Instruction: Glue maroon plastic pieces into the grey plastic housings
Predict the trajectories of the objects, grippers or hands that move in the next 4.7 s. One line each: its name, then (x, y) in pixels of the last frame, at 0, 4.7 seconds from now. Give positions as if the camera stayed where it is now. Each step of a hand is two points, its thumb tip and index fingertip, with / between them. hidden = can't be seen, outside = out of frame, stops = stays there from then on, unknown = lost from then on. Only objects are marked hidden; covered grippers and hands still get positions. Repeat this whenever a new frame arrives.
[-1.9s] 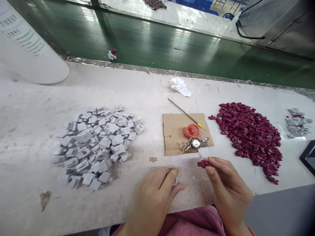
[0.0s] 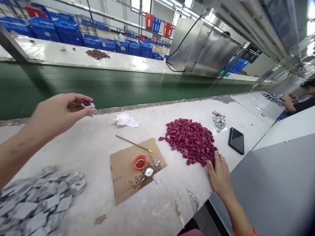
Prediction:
grey plastic housing: (89, 107) outside
maroon plastic piece: (87, 103) outside
left hand: (87, 112)/(81, 107) outside/(77, 227)

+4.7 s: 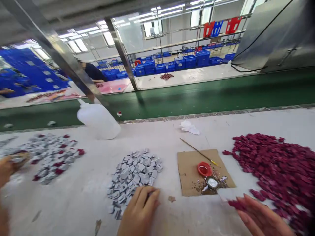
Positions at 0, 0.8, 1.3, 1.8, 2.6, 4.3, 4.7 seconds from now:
grey plastic housing: hidden hidden (185, 218) (184, 216) (179, 216) (163, 116) (163, 116)
maroon plastic piece: hidden (222, 184) (221, 184) (222, 185) (192, 224) (165, 115) (165, 115)
grey plastic housing: hidden hidden hidden hidden hidden (155, 181) (187, 219)
maroon plastic piece: hidden hidden hidden hidden hidden (256, 235) (256, 223)

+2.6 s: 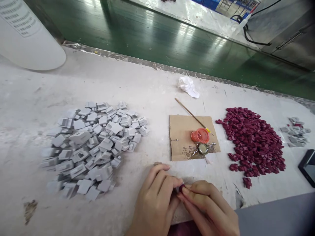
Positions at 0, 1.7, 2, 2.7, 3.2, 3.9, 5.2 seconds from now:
grey plastic housing: (176, 190) (167, 47) stops
maroon plastic piece: (182, 188) (170, 47) stops
grey plastic housing: hidden (138, 146) (182, 188) (184, 188) (184, 187) (183, 186) (175, 57)
maroon plastic piece: hidden (218, 182) (220, 174) (202, 150) (204, 151) (185, 182) (178, 57)
left hand: (176, 186)/(182, 188) (126, 162)/(143, 151) (190, 193)/(187, 178) unknown
right hand: (187, 200)/(181, 195) (250, 191)/(233, 177) (239, 182)/(236, 171) (217, 158)/(214, 152) (217, 158)/(215, 152) (197, 193)/(194, 188) unknown

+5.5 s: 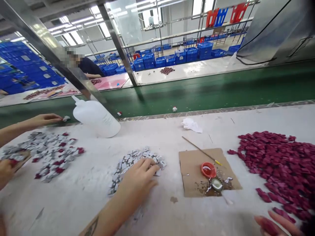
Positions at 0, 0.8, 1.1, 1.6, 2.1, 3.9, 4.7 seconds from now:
grey plastic housing: hidden (189, 232) (190, 226) (185, 221) (183, 219) (129, 115) (129, 115)
maroon plastic piece: hidden (220, 192) (213, 187) (212, 187) (198, 224) hidden hidden
maroon plastic piece: hidden hidden hidden hidden hidden (265, 216) (215, 186)
left hand: (153, 176)/(158, 170) outside/(198, 225) outside/(203, 224) (195, 234)/(201, 223) (196, 233)/(197, 222) (164, 167)/(167, 166) outside/(200, 219)

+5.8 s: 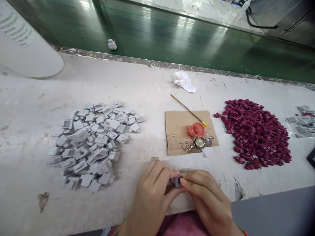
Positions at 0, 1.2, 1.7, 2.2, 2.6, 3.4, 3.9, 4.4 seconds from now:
grey plastic housing: (176, 180) (182, 16) stops
maroon plastic piece: (180, 180) (185, 21) stops
grey plastic housing: hidden hidden (168, 149) (176, 183) (174, 187) (177, 179) (175, 177) (172, 179)
maroon plastic piece: hidden hidden (237, 156) (208, 144) (205, 143) (190, 183) (189, 183) (184, 177)
left hand: (185, 181)/(179, 178) (158, 99)/(153, 93) (155, 146)/(160, 143) (169, 184)/(174, 172) (170, 186)/(178, 181) (173, 184)/(181, 173) (173, 182)/(180, 171) (176, 181)/(175, 179)

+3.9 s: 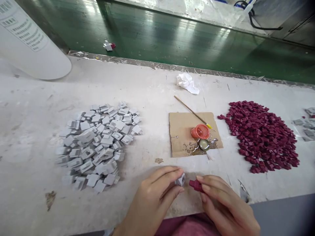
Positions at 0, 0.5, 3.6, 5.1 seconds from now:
grey plastic housing: (181, 179) (178, 181) (167, 40) (167, 40)
maroon plastic piece: (196, 186) (190, 180) (172, 42) (172, 42)
maroon plastic piece: hidden hidden (221, 153) (185, 181)
left hand: (177, 185)/(184, 173) (180, 183)/(179, 181) (192, 201)/(184, 180) (181, 184)/(180, 181)
right hand: (204, 194)/(200, 189) (195, 186)/(194, 181) (225, 160)/(225, 152) (193, 189)/(188, 184)

